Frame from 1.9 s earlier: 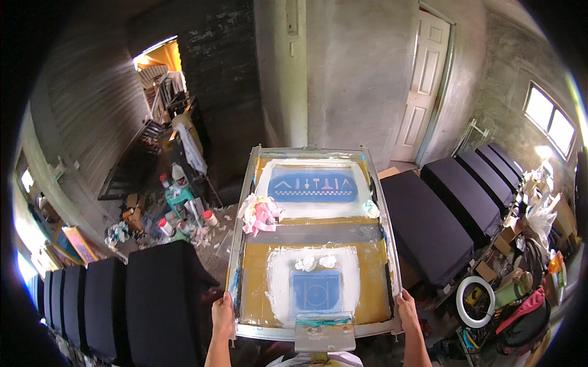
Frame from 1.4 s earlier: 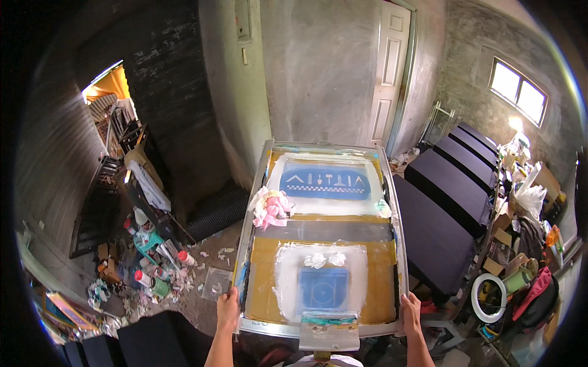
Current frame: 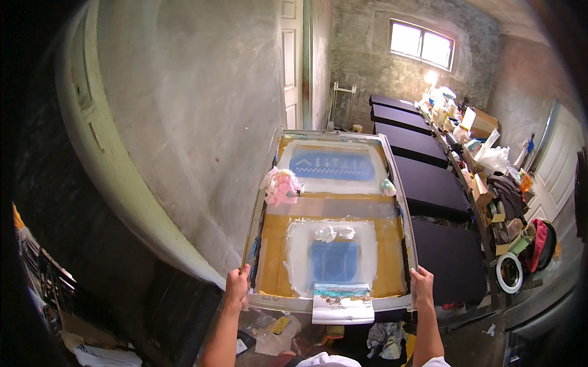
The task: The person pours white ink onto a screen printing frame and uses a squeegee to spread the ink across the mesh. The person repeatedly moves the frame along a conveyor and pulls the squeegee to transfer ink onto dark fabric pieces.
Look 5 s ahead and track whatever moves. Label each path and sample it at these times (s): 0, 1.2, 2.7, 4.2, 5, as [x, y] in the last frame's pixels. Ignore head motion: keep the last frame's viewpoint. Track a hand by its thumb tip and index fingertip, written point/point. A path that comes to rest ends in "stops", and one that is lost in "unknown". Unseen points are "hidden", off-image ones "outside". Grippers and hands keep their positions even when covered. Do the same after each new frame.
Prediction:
metal screen printing frame: [332, 212] [313, 190] [344, 140] [358, 115] [358, 105]
aluminum squeegee: [343, 306] [314, 258] [345, 179] [357, 139] [346, 121]
left hand: [246, 265]/[249, 279] [250, 232]/[250, 236] [297, 161]/[297, 165] [321, 124]/[320, 126] [323, 105]/[322, 106]
right hand: [413, 270]/[408, 266] [372, 236]/[367, 236] [385, 171]/[382, 172] [388, 139]/[386, 141] [375, 129]/[375, 132]

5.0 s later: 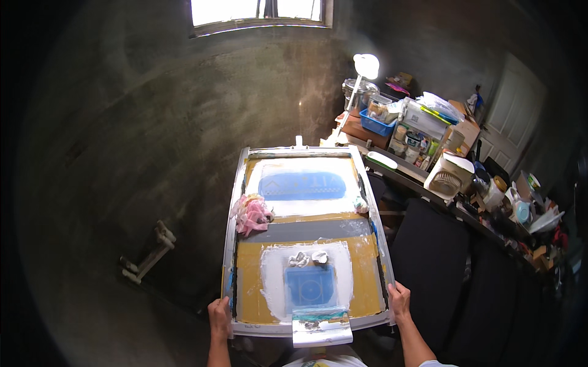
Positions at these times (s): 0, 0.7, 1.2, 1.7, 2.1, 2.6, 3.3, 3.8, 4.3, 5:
metal screen printing frame: [306, 232] [306, 202] [310, 197] [295, 198] [302, 200] [306, 200] [308, 204] stops
aluminum squeegee: [322, 328] [290, 294] [281, 283] [261, 275] [270, 275] [275, 275] [274, 278] [278, 278] [281, 281] [284, 281]
left hand: [226, 297]/[226, 307] [221, 238]/[220, 247] [224, 223]/[223, 229] [217, 215]/[214, 220] [224, 214]/[222, 220] [229, 214]/[227, 221] [231, 218]/[230, 224] [234, 218]/[232, 222] [229, 228]/[226, 234] [231, 227]/[231, 223]
right hand: [391, 286]/[386, 284] [366, 277]/[362, 277] [362, 274]/[358, 275] [334, 277]/[333, 276] [343, 275]/[340, 277] [349, 274]/[345, 274] [349, 276]/[347, 276] [351, 275]/[349, 278] [348, 289]/[345, 296] [349, 293]/[347, 300]

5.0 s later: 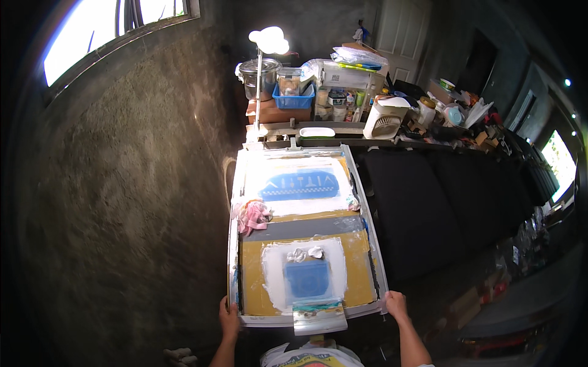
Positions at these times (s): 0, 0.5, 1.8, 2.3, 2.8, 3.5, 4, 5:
aluminum squeegee: [320, 318] [318, 320] [322, 320] [321, 319] [319, 305] [326, 253] [310, 251] [331, 257]
left hand: [233, 303]/[229, 297] [234, 305]/[230, 298] [237, 304]/[232, 297] [262, 318]/[257, 303] [301, 309]/[307, 301] [313, 252]/[317, 246] [295, 257]/[300, 250] [314, 262]/[322, 254]
right hand: [388, 292]/[388, 298] [387, 293]/[391, 297] [391, 290]/[393, 295] [352, 320]/[347, 304] [345, 304]/[339, 298] [350, 258]/[348, 254] [335, 252]/[334, 249] [356, 256]/[353, 254]

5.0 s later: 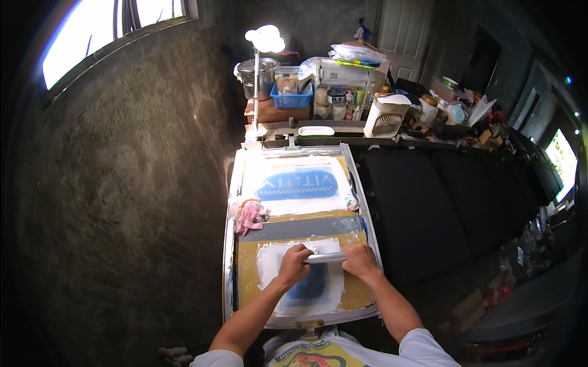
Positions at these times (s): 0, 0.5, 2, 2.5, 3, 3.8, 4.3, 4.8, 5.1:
aluminum squeegee: [325, 258] [303, 253] [306, 252] [303, 252] [308, 311] [308, 309] [305, 287] [302, 255] [307, 312]
left hand: [304, 263]/[313, 255] [280, 259]/[286, 248] [251, 287]/[246, 270] [284, 256]/[285, 252] [289, 310]/[291, 306] [289, 309]/[291, 306] [285, 289]/[285, 287] [282, 258]/[283, 256] [287, 310]/[289, 307]
right hand: [348, 257]/[346, 255] [326, 253]/[322, 249] [327, 249]/[320, 244] [321, 252]/[315, 248] [326, 305]/[325, 304] [329, 306]/[323, 302] [324, 284]/[320, 282] [321, 256]/[315, 253] [327, 307]/[321, 304]

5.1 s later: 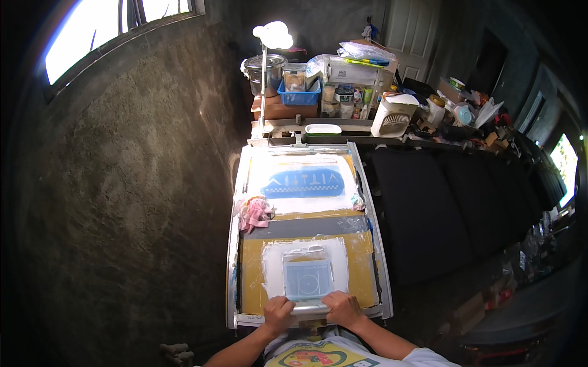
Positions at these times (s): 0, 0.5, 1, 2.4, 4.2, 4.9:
aluminum squeegee: [310, 310] [306, 256] [313, 312] [313, 278] [320, 320] [320, 316]
left hand: [290, 308]/[292, 306] [286, 258]/[289, 255] [293, 315]/[296, 308] [293, 280]/[294, 278] [242, 309]/[239, 300] [229, 294]/[234, 304]
right hand: [330, 306]/[325, 303] [326, 256]/[320, 253] [335, 309]/[328, 304] [333, 277]/[328, 273] [374, 305]/[377, 288] [398, 277]/[395, 283]

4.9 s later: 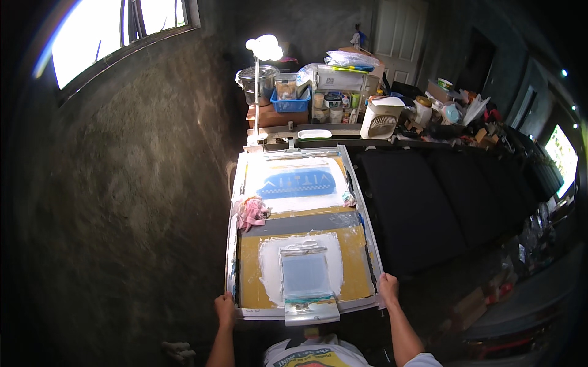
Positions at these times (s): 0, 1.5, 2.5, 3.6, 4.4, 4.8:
metal screen printing frame: [300, 226] [371, 225] [397, 229] [409, 221] stops
aluminum squeegee: [311, 310] [380, 306] [415, 305] [422, 291] stops
left hand: [228, 291]/[233, 301] [299, 293]/[304, 301] [336, 309]/[339, 316] [352, 293]/[353, 300] [355, 287]/[354, 297] [354, 287]/[352, 296]
right hand: [382, 273]/[381, 278] [436, 271]/[435, 279] [457, 264]/[458, 273] [459, 256]/[460, 263] [457, 254]/[457, 260] [455, 255]/[455, 259]

